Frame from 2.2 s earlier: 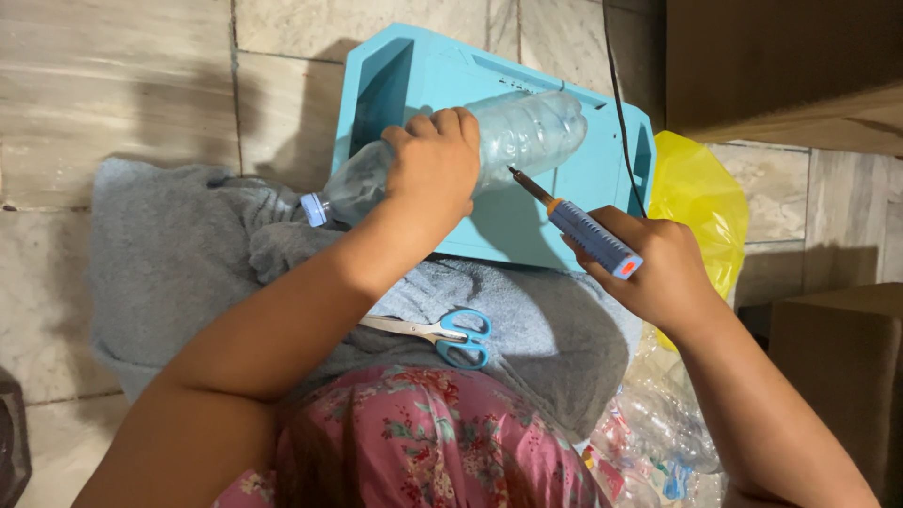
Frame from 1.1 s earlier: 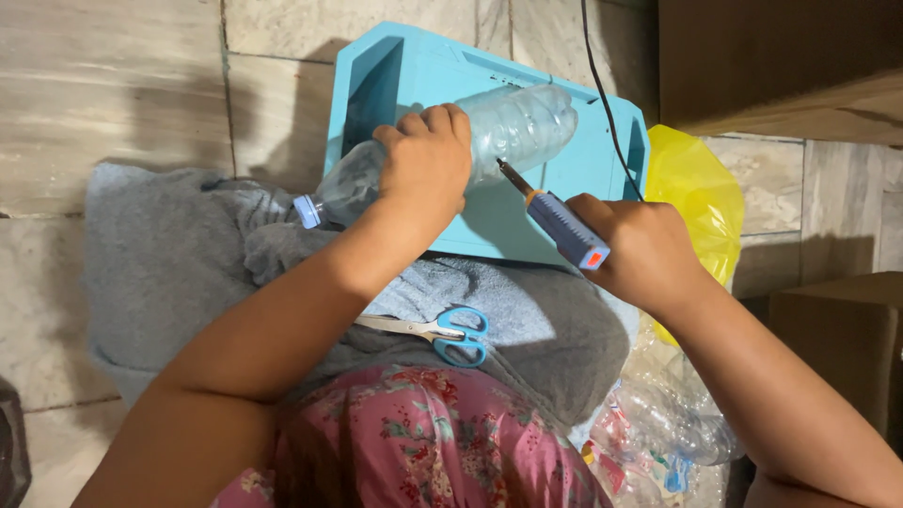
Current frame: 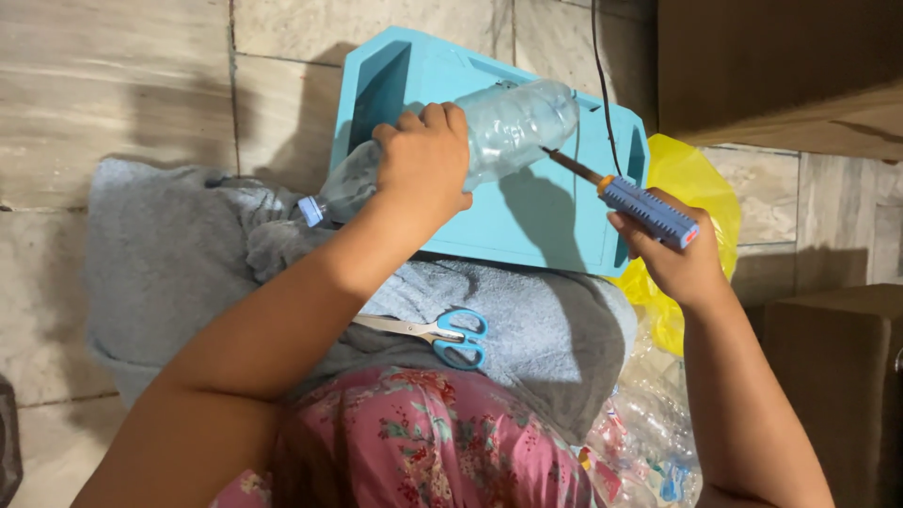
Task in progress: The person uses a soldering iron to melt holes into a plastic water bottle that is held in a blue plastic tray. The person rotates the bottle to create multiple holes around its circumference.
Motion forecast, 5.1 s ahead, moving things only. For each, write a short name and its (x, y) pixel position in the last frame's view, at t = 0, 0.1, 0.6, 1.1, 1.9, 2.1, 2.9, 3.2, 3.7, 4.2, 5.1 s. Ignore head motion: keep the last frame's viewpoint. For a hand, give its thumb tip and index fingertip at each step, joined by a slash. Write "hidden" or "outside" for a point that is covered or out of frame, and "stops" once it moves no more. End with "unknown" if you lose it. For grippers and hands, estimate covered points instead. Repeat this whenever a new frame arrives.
blue soldering iron: (626, 199) (627, 195) (615, 190) (602, 193) (583, 198) (577, 202) (583, 190) (589, 168) (691, 165) (676, 165) (688, 165)
left hand: (463, 198)/(440, 111) (461, 198)/(441, 112) (456, 197)/(441, 108) (453, 190)/(441, 109) (454, 196)/(439, 111) (456, 193)/(440, 109) (448, 176)/(443, 109) (446, 174)/(444, 105) (462, 200)/(445, 112) (464, 204)/(445, 119) (465, 207)/(447, 122)
right hand: (612, 222)/(614, 211) (615, 218)/(617, 210) (605, 213)/(615, 208) (598, 218)/(603, 204) (600, 223)/(599, 195) (612, 235)/(600, 195) (592, 218)/(595, 191) (584, 202)/(591, 193) (680, 195)/(672, 180) (662, 186)/(660, 175) (680, 186)/(672, 175)

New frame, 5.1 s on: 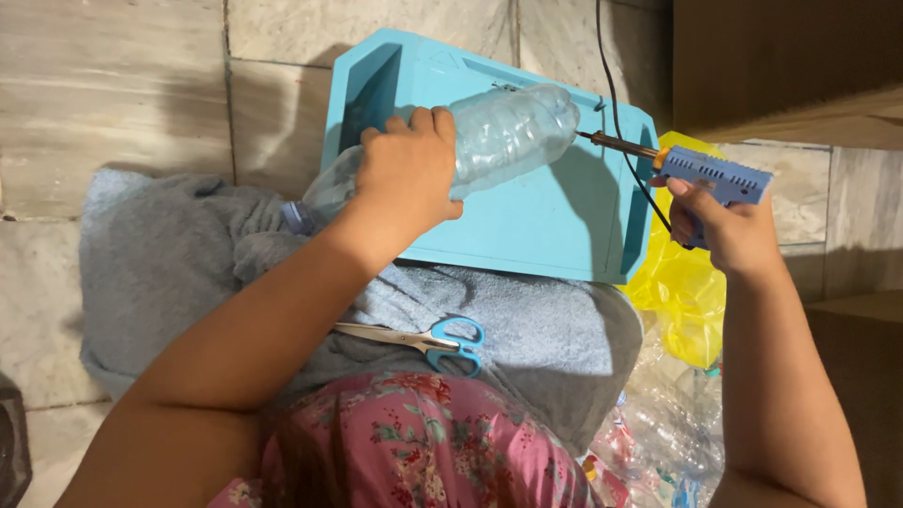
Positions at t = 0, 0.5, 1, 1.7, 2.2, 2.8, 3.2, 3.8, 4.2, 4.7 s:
blue soldering iron: (683, 164) (676, 171) (669, 165) (674, 178) (666, 180) (648, 176) (675, 192) (649, 193) (627, 194) (596, 205)
right hand: (674, 186)/(666, 175) (664, 193)/(660, 185) (660, 189)/(658, 173) (661, 202)/(661, 191) (654, 204)/(656, 197) (642, 201)/(651, 196) (673, 223)/(678, 219) (643, 218)/(648, 201) (624, 217)/(637, 196) (617, 236)/(625, 212)

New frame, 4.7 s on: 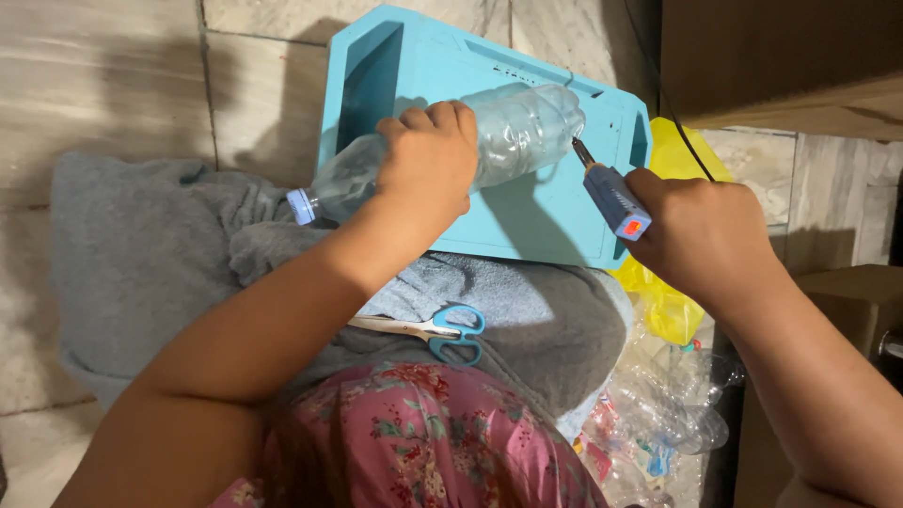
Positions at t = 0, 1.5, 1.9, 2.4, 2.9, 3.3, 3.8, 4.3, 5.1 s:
blue soldering iron: (610, 192) (666, 134) (723, 151) (638, 216) (603, 210) (597, 216) (595, 216) (576, 214) (565, 210)
left hand: (449, 184)/(446, 105) (461, 199)/(442, 108) (463, 194)/(440, 114) (474, 184)/(436, 103) (458, 198)/(439, 95) stops
right hand: (630, 224)/(640, 199) (661, 160)/(650, 155) (712, 171)/(707, 160) (632, 252)/(639, 226) (593, 237)/(601, 221) (589, 243)/(599, 226) (586, 244)/(595, 230) (568, 245)/(580, 228) (559, 242)/(574, 220)

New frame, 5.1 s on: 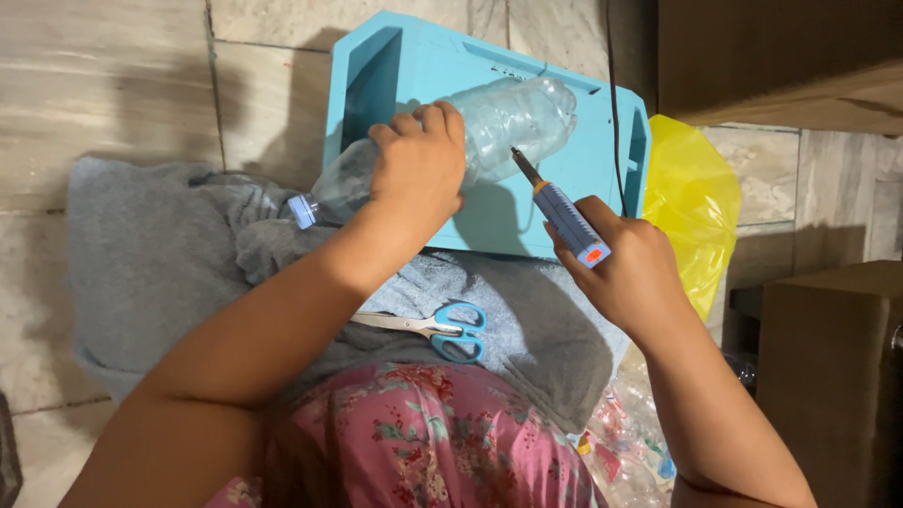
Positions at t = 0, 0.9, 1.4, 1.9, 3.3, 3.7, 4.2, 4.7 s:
blue soldering iron: (560, 210) (593, 192) (638, 196) (629, 193) (596, 183) (587, 187) (587, 185) (579, 180)
right hand: (555, 243)/(569, 220) (588, 222)/(595, 212) (620, 213)/(619, 192) (610, 210)/(612, 200) (596, 213)/(611, 187) (617, 215)/(618, 191) (621, 215)/(618, 188) (613, 211)/(612, 185)

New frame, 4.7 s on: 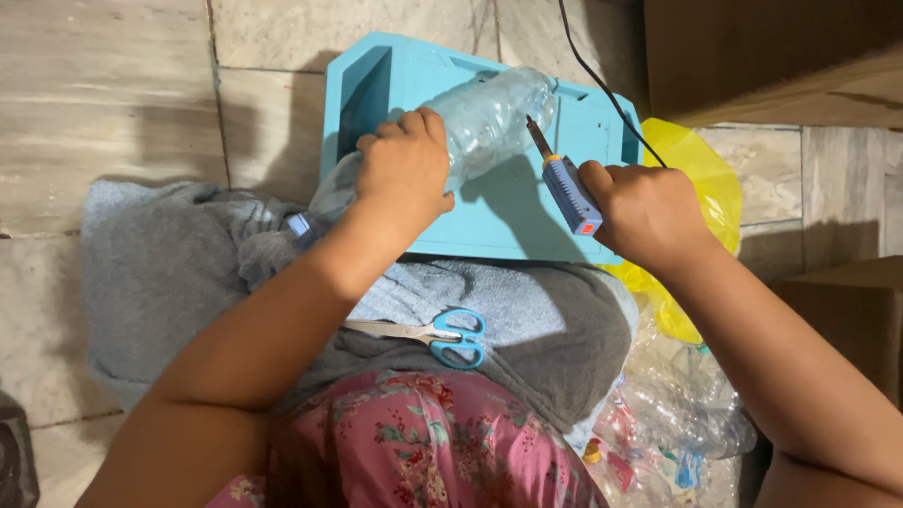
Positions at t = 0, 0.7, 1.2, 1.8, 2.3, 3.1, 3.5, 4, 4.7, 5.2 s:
clear plastic water bottle: (429, 147) (427, 148) (428, 137) (455, 121) (516, 116) (558, 135) (526, 136) (438, 138) (429, 137) (428, 140)
blue soldering iron: (564, 181) (592, 135) (712, 160) (740, 195) (689, 180) (685, 176) (689, 176) (649, 211) (573, 225) (573, 226)
left hand: (443, 199)/(416, 115) (442, 197)/(415, 111) (444, 188)/(411, 119) (448, 181)/(403, 100) (489, 172)/(490, 132) (485, 203)/(537, 179) (509, 219)/(467, 107) (443, 191)/(424, 115) (441, 193)/(427, 99) (439, 192)/(425, 100)
right hand: (600, 210)/(596, 184) (586, 163)/(585, 158) (693, 192)/(689, 166) (751, 216)/(715, 188) (700, 197)/(672, 178) (695, 196)/(670, 172) (691, 195)/(670, 173) (628, 221)/(622, 203) (557, 241)/(564, 233) (557, 243)/(565, 241)

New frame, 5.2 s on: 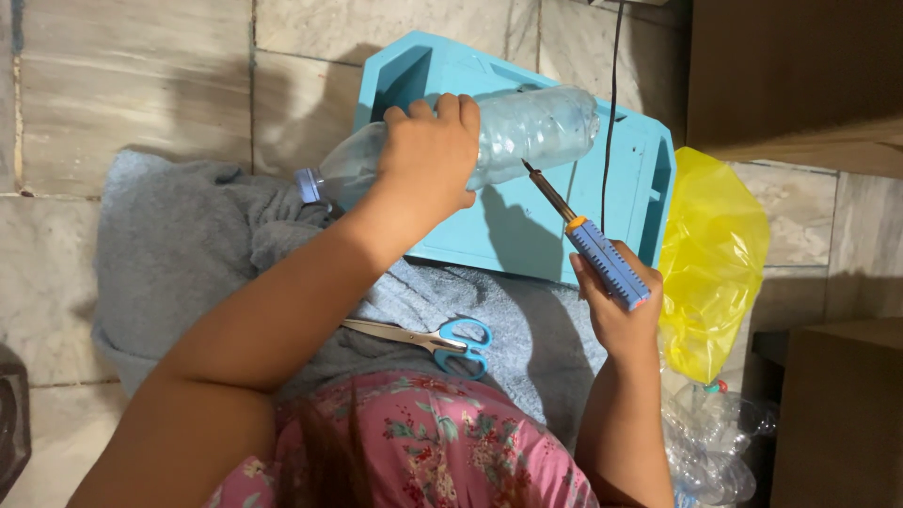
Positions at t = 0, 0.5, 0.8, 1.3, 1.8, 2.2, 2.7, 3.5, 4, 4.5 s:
blue soldering iron: (593, 244) (597, 246) (595, 247) (596, 239) (588, 229) (576, 228) (569, 225) (627, 223) (631, 215) (616, 201)
right hand: (574, 259)/(582, 257) (578, 259)/(587, 258) (577, 259)/(587, 256) (580, 255)/(590, 258) (575, 253)/(588, 247) (566, 253)/(576, 238) (564, 256)/(577, 231) (612, 247)/(614, 225) (611, 236)/(618, 233) (603, 225)/(615, 224)

